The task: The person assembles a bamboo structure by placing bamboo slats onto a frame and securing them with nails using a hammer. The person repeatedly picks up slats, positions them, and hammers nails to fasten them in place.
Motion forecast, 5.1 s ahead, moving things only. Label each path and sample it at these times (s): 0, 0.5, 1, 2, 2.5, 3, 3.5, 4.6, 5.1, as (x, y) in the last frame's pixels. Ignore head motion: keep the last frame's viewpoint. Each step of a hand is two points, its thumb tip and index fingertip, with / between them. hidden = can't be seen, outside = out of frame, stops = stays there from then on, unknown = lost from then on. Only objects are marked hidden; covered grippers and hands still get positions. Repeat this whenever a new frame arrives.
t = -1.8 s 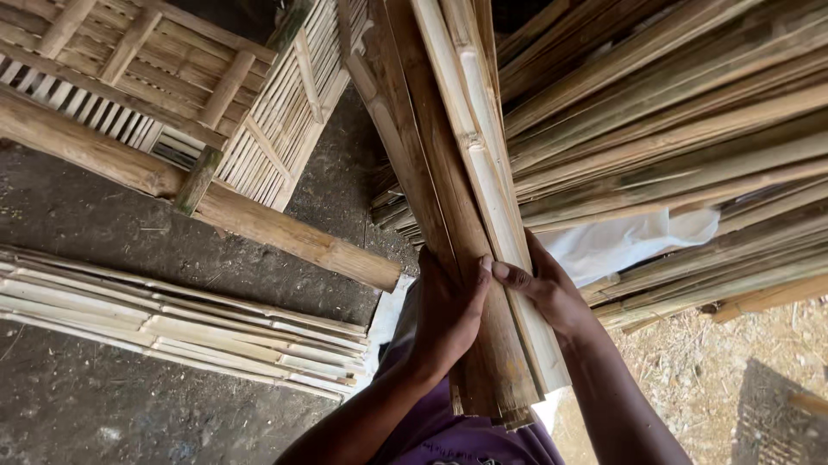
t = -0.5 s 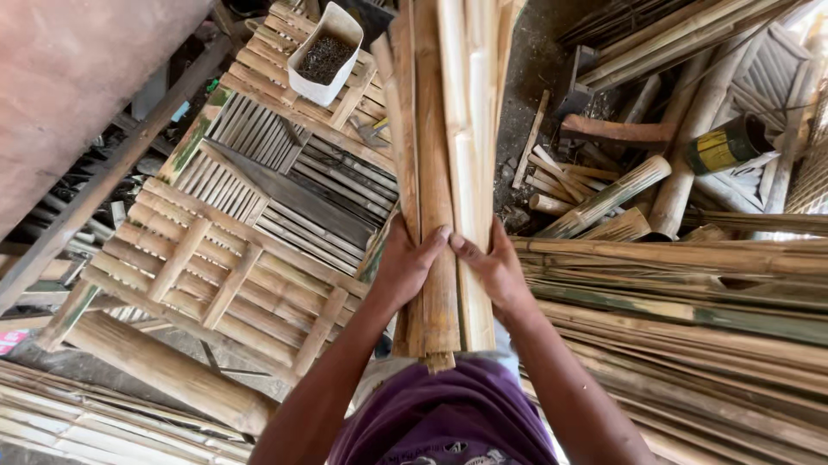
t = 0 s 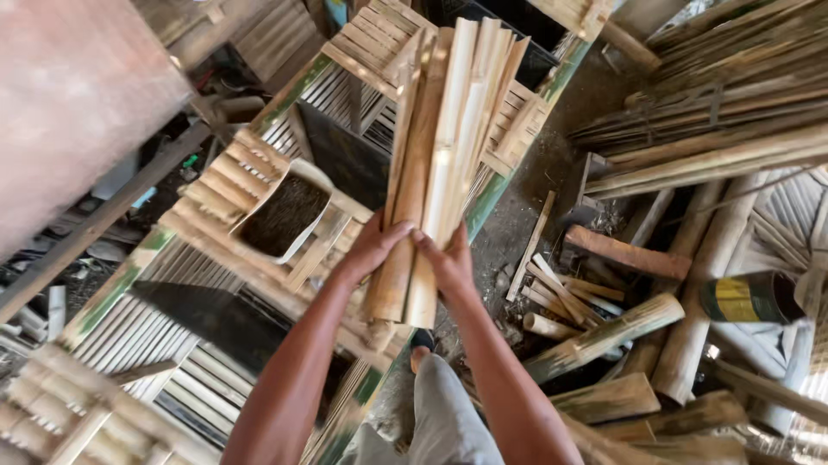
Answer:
bundle of bamboo slats: (440, 168) (410, 137) (404, 144) stops
claw hammer with yellow and black handle: (353, 291) (353, 291) (366, 298) (378, 204) (408, 206) (292, 281) outside outside outside
tan bamboo slat: hidden hidden hidden (368, 151) (383, 163) (216, 267) outside outside outside
left hand: (422, 216)/(408, 200) (366, 210)/(338, 189) (347, 230)/(336, 219) (302, 214)/(290, 213) (288, 209)/(290, 211) (205, 292)/(209, 288) outside outside outside
right hand: (410, 230)/(447, 206) (381, 246)/(382, 217) (392, 296)/(369, 279) (342, 217)/(380, 209) (387, 223)/(401, 219) (283, 323)/(297, 318) outside outside outside

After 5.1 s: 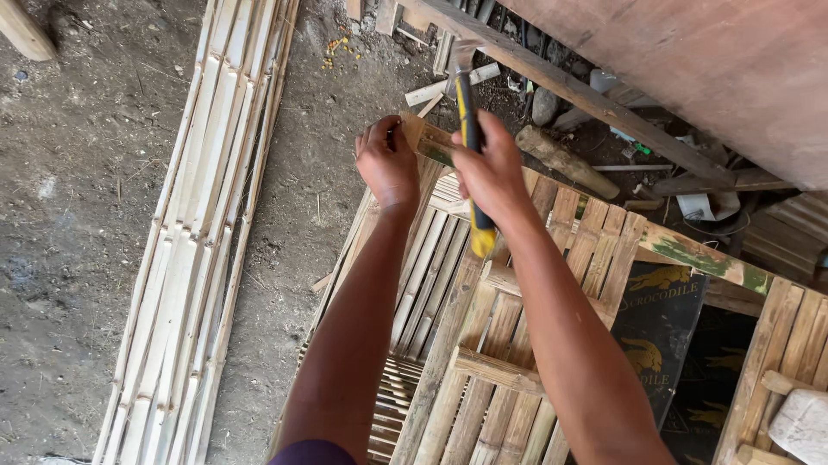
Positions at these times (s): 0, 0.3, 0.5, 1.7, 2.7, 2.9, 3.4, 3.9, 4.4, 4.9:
claw hammer with yellow and black handle: (470, 136) (472, 194) (468, 197) (444, 185) (435, 199) (530, 262) outside outside outside outside
tan bamboo slat: (356, 245) (361, 233) (360, 238) (353, 243) (367, 230) (407, 239) stops
left hand: (396, 106)/(396, 99) (412, 124)/(413, 117) (409, 126)/(413, 120) (388, 126)/(385, 89) (384, 116)/(387, 81) (414, 115)/(404, 80) (788, 431)/(815, 431) (767, 411)/(766, 411) outside (421, 418)/(415, 398)
right hand: (448, 150)/(452, 112) (469, 219)/(454, 221) (466, 233)/(453, 231) (441, 213)/(437, 228) (431, 219)/(418, 234) (512, 292)/(491, 303) outside outside outside outside

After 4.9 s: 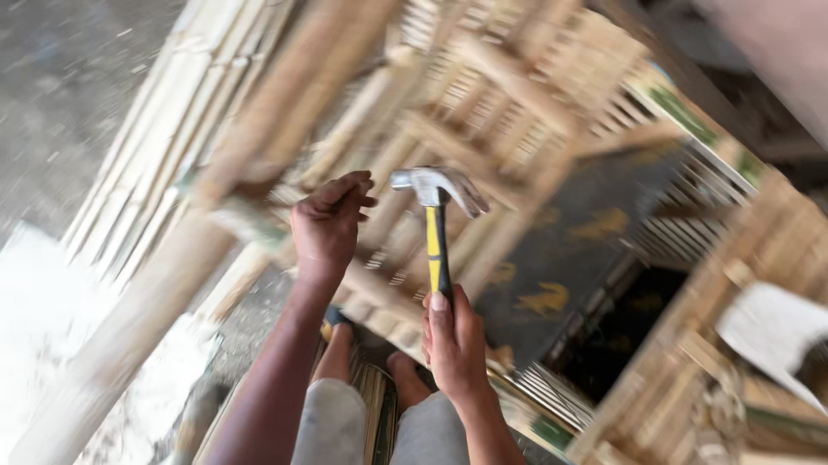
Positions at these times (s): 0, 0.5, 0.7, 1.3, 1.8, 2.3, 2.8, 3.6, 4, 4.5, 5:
claw hammer with yellow and black handle: (439, 258) (277, 232) (292, 230) (284, 216) (270, 211) (264, 232) (287, 228) (474, 274) stops
tan bamboo slat: (298, 84) (293, 35) (300, 40) (297, 50) (310, 40) (298, 38) (309, 49) (318, 55) stops
golden-brown bamboo slat: hidden hidden hidden hidden hidden hidden hidden hidden hidden outside (826, 380)
left hand: (360, 192)/(361, 175) (236, 188)/(228, 178) (244, 190)/(236, 177) (244, 201)/(208, 175) (249, 196)/(225, 172) (234, 186)/(206, 162) (234, 188)/(209, 169) (461, 240)/(463, 205) (692, 416)/(699, 411) (738, 430)/(721, 426) (645, 409)/(641, 372)
right hand: (438, 299)/(425, 312) (299, 265)/(321, 274) (307, 272)/(318, 282) (303, 250)/(326, 256) (294, 252)/(311, 264) (278, 251)/(295, 250) (301, 249)/(312, 257) (543, 325)/(556, 317) (667, 448)/(671, 446) outside/(716, 462) (735, 388)/(751, 380)

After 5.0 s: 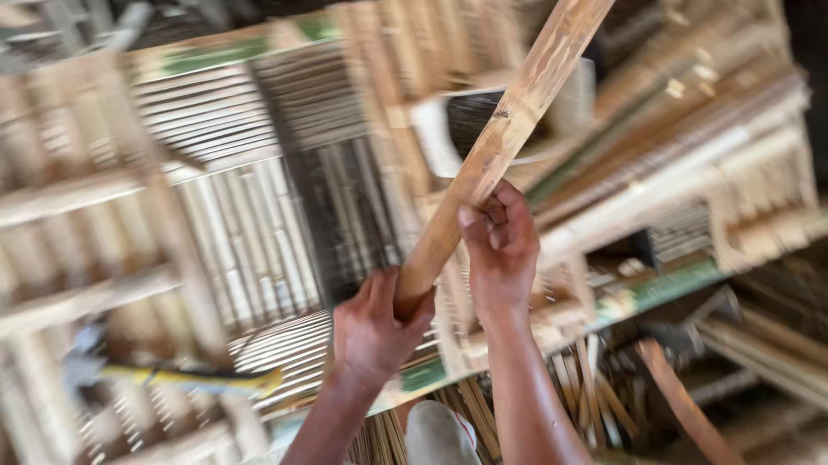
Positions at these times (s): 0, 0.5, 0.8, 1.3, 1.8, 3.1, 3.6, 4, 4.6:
claw hammer with yellow and black handle: (168, 376) (168, 376) (168, 376) (168, 376) (168, 376) (168, 376) (147, 371) outside outside
golden-brown bamboo slat: (507, 129) (18, 367) outside outside outside hidden outside outside outside
left hand: (435, 299)/(404, 274) outside (36, 347)/outside outside (37, 444)/outside (454, 161)/(445, 164) outside outside outside
right hand: (455, 217)/(475, 187) (103, 287)/(100, 254) outside outside outside (311, 307)/(322, 290) (229, 376)/(235, 355) outside outside

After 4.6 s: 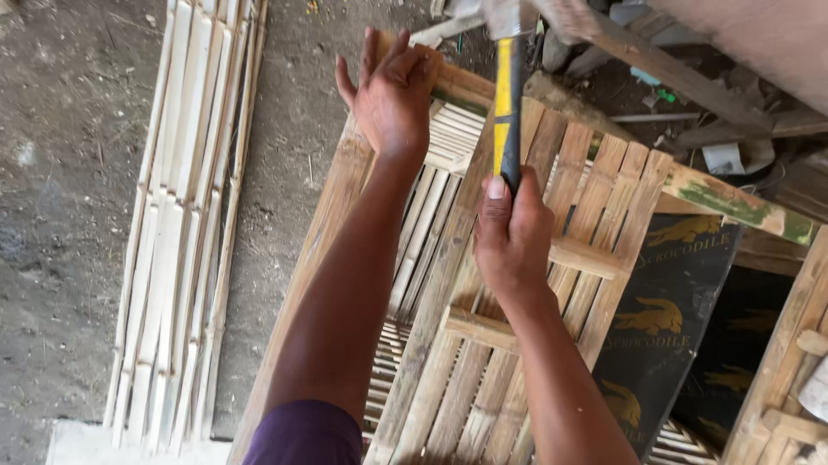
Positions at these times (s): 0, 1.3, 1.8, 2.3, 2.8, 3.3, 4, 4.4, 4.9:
claw hammer with yellow and black handle: (507, 123) (438, 35) (485, 95) (517, 105) (478, 101) (602, 214) outside outside (538, 423)
golden-brown bamboo slat: (362, 194) (365, 212) (369, 219) (365, 228) (360, 228) (314, 257) stops
left hand: (436, 36)/(436, 41) (412, 140)/(382, 88) (411, 141)/(382, 91) (411, 136)/(382, 87) (415, 128)/(385, 71) (460, 148)/(432, 98) (798, 378)/(793, 378) outside (435, 386)/(434, 377)
right hand: (489, 167)/(483, 180) (389, 52)/(402, 17) (483, 128)/(487, 150) (499, 142)/(495, 141) (468, 140)/(475, 151) (583, 251)/(570, 264) outside outside (555, 463)/(547, 461)

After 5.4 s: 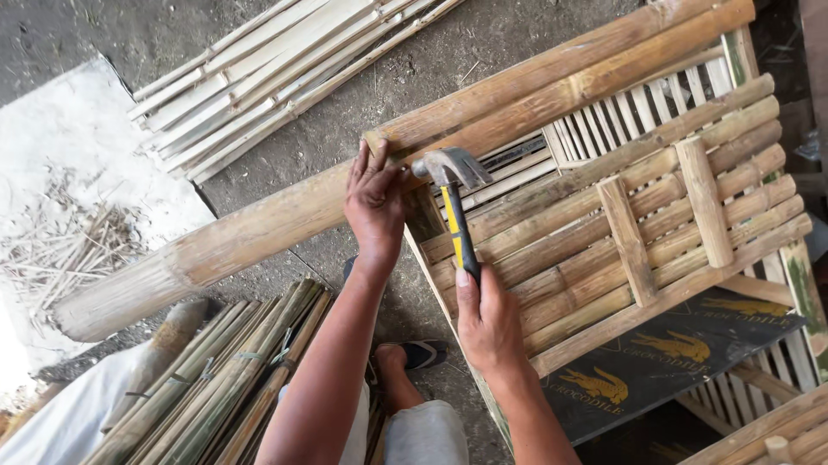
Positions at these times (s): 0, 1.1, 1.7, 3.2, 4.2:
claw hammer with yellow and black handle: (459, 236) (444, 234) (444, 229) outside (652, 340)
golden-brown bamboo slat: (569, 93) (571, 97) (570, 97) hidden (585, 117)
speckled tan bamboo slat: hidden hidden hidden outside (785, 210)
left hand: (406, 168)/(404, 157) (414, 188)/(395, 153) (411, 195)/(391, 159) outside (555, 223)/(571, 192)
right hand: (464, 277)/(466, 283) (453, 272)/(461, 276) (451, 268)/(458, 269) outside (636, 367)/(605, 366)

